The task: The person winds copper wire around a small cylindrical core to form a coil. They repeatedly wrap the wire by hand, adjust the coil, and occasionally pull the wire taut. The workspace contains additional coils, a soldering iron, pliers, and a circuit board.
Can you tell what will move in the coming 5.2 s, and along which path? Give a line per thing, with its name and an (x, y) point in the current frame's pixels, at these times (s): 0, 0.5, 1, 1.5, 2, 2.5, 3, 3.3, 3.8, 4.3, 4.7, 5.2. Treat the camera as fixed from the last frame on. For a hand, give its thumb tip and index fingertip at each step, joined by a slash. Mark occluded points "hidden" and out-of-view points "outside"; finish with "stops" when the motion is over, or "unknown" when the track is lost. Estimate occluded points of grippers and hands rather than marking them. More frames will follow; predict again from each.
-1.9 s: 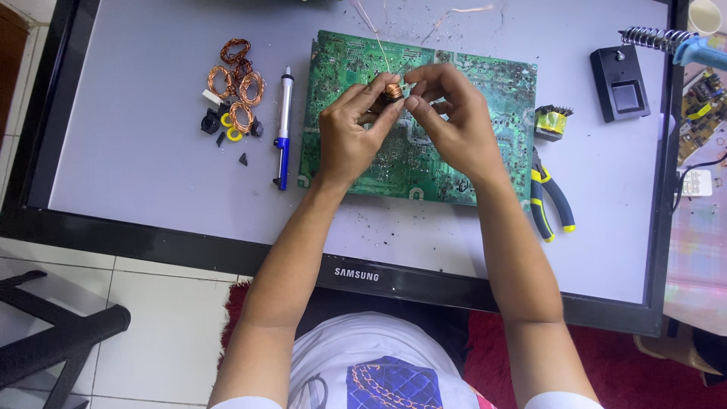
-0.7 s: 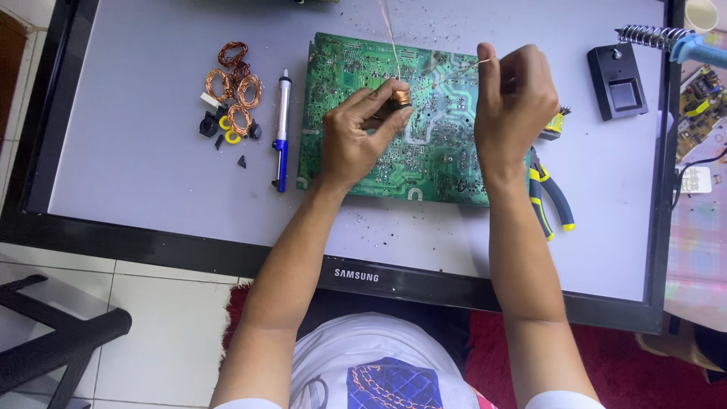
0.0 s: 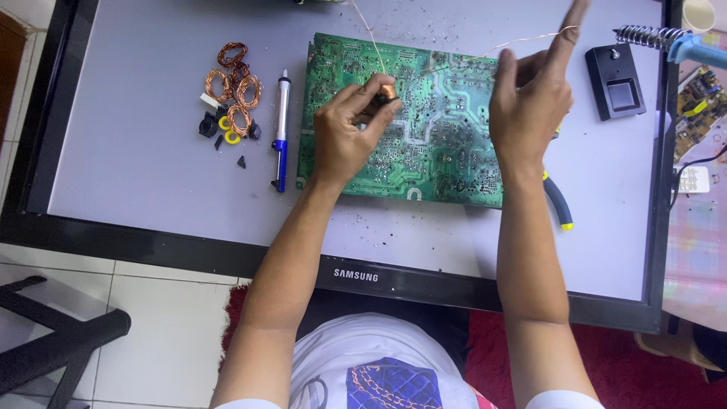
small copper wire coil on a core: (387, 93) (397, 101) (398, 101) (399, 97) (399, 97) (399, 97) (398, 95) (399, 97) (401, 97) (402, 102) (395, 108) (398, 95)
left hand: (394, 105)/(391, 82) (406, 112)/(402, 86) (404, 116)/(394, 81) (406, 113)/(403, 84) (406, 112)/(405, 88) (405, 113)/(403, 88) (403, 110)/(401, 87) (405, 110)/(402, 85) (409, 112)/(404, 87) (411, 115)/(406, 90) (400, 115)/(407, 93) (405, 110)/(399, 87)
right hand: (511, 53)/(590, 8) (419, 91)/(433, 95) (402, 110)/(404, 92) (411, 96)/(423, 99) (410, 87)/(419, 116) (433, 74)/(426, 114) (487, 62)/(480, 48) (410, 102)/(404, 109) (444, 81)/(486, 31) (423, 90)/(445, 98) (402, 102)/(404, 108) (407, 95)/(416, 88)

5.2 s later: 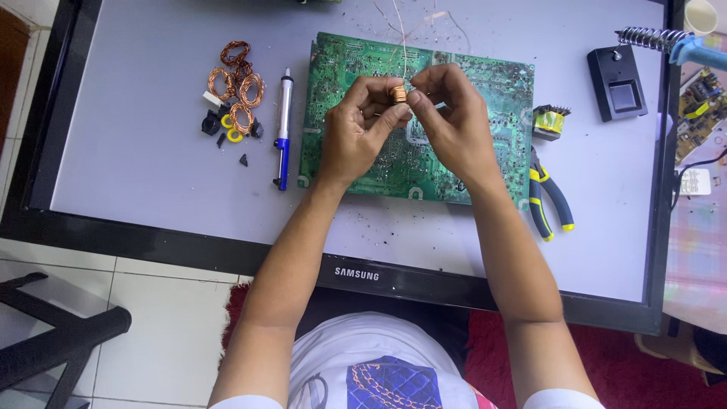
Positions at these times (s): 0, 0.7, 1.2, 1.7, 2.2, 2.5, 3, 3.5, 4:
right hand: (408, 94)/(417, 87) (417, 83)/(423, 113) (419, 83)/(430, 119) (468, 54)/(495, 73) (402, 101)/(407, 115) (468, 72)/(480, 77) (443, 83)/(438, 74) (405, 100)/(414, 90) (496, 50)/(498, 74)

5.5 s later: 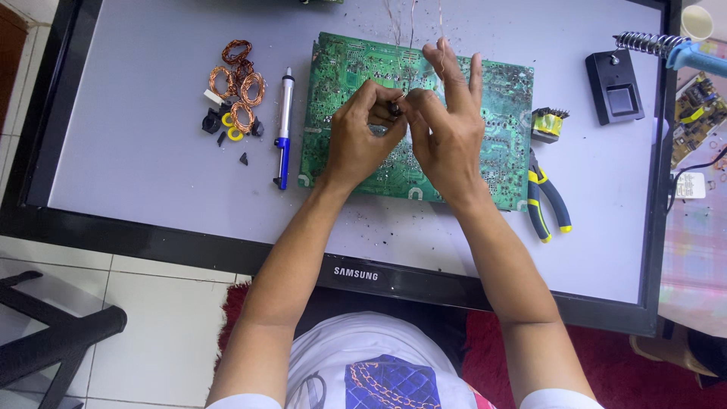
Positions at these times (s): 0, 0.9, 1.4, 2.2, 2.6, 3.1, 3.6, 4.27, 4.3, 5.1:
right hand: (408, 99)/(409, 108) (398, 106)/(412, 100) (409, 94)/(416, 96) (463, 53)/(476, 70) (430, 81)/(430, 97) (412, 85)/(413, 114) (490, 51)/(493, 80) (456, 63)/(447, 81) (440, 70)/(431, 86) (483, 54)/(485, 78)

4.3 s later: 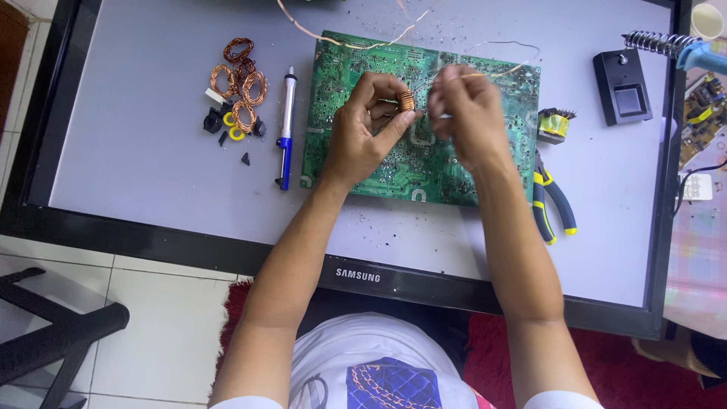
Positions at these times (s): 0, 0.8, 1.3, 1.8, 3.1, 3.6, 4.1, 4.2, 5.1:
small copper wire coil on a core: (406, 102) (396, 102) (399, 105) (402, 103) (397, 92) (406, 103) (394, 97) (402, 100) (388, 89)
left hand: (414, 115)/(404, 96) (408, 115)/(398, 97) (407, 115)/(404, 93) (409, 110)/(405, 87) (409, 105)/(400, 79) (415, 114)/(411, 96) (405, 110)/(395, 94) (411, 114)/(402, 96) (397, 103)/(387, 88)
right hand: (446, 69)/(437, 85) (491, 53)/(492, 77) (478, 57)/(446, 51) (435, 81)/(434, 103) (432, 90)/(431, 96) (448, 80)/(450, 92) (464, 61)/(471, 90) (477, 57)/(479, 89) (493, 49)/(475, 100)

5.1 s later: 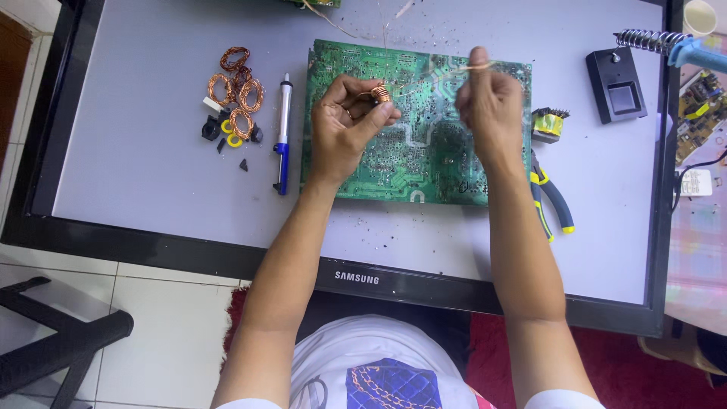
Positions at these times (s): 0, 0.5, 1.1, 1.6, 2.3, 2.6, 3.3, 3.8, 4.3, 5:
small copper wire coil on a core: (381, 95) (387, 101) (395, 101) (402, 97) (431, 98) (438, 102) (417, 109) (384, 101) (376, 90) (374, 94)
left hand: (389, 109)/(379, 94) (395, 114)/(389, 99) (405, 115)/(394, 94) (399, 106)/(394, 77) (370, 95)/(379, 105) (362, 94)/(365, 106) (416, 126)/(399, 74) (400, 111)/(391, 98) (388, 106)/(385, 78) (390, 103)/(378, 86)
right hand: (483, 54)/(467, 103) (455, 64)/(457, 95) (422, 77)/(406, 81) (418, 85)/(396, 86) (447, 73)/(426, 92) (451, 71)/(438, 99) (438, 76)/(401, 82) (448, 73)/(420, 67) (512, 46)/(476, 51) (584, 64)/(605, 6)

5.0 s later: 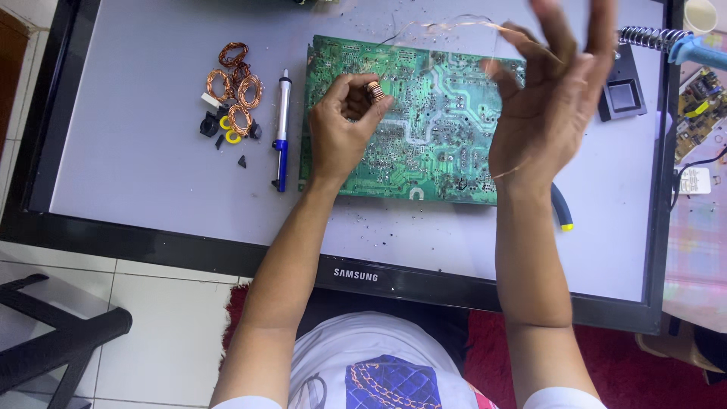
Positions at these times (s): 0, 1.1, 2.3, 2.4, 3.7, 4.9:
small copper wire coil on a core: (374, 91) (386, 99) (385, 96) (387, 100) (383, 95) (387, 93)
left hand: (389, 100)/(378, 82) (399, 108)/(385, 89) (401, 108)/(392, 92) (403, 110)/(392, 94) (399, 105)/(386, 89) (398, 106)/(391, 95)
right hand: (585, 61)/(606, 2) (405, 102)/(412, 101) (398, 104)/(401, 97) (400, 102)/(404, 99) (453, 70)/(448, 90) (504, 68)/(484, 80)

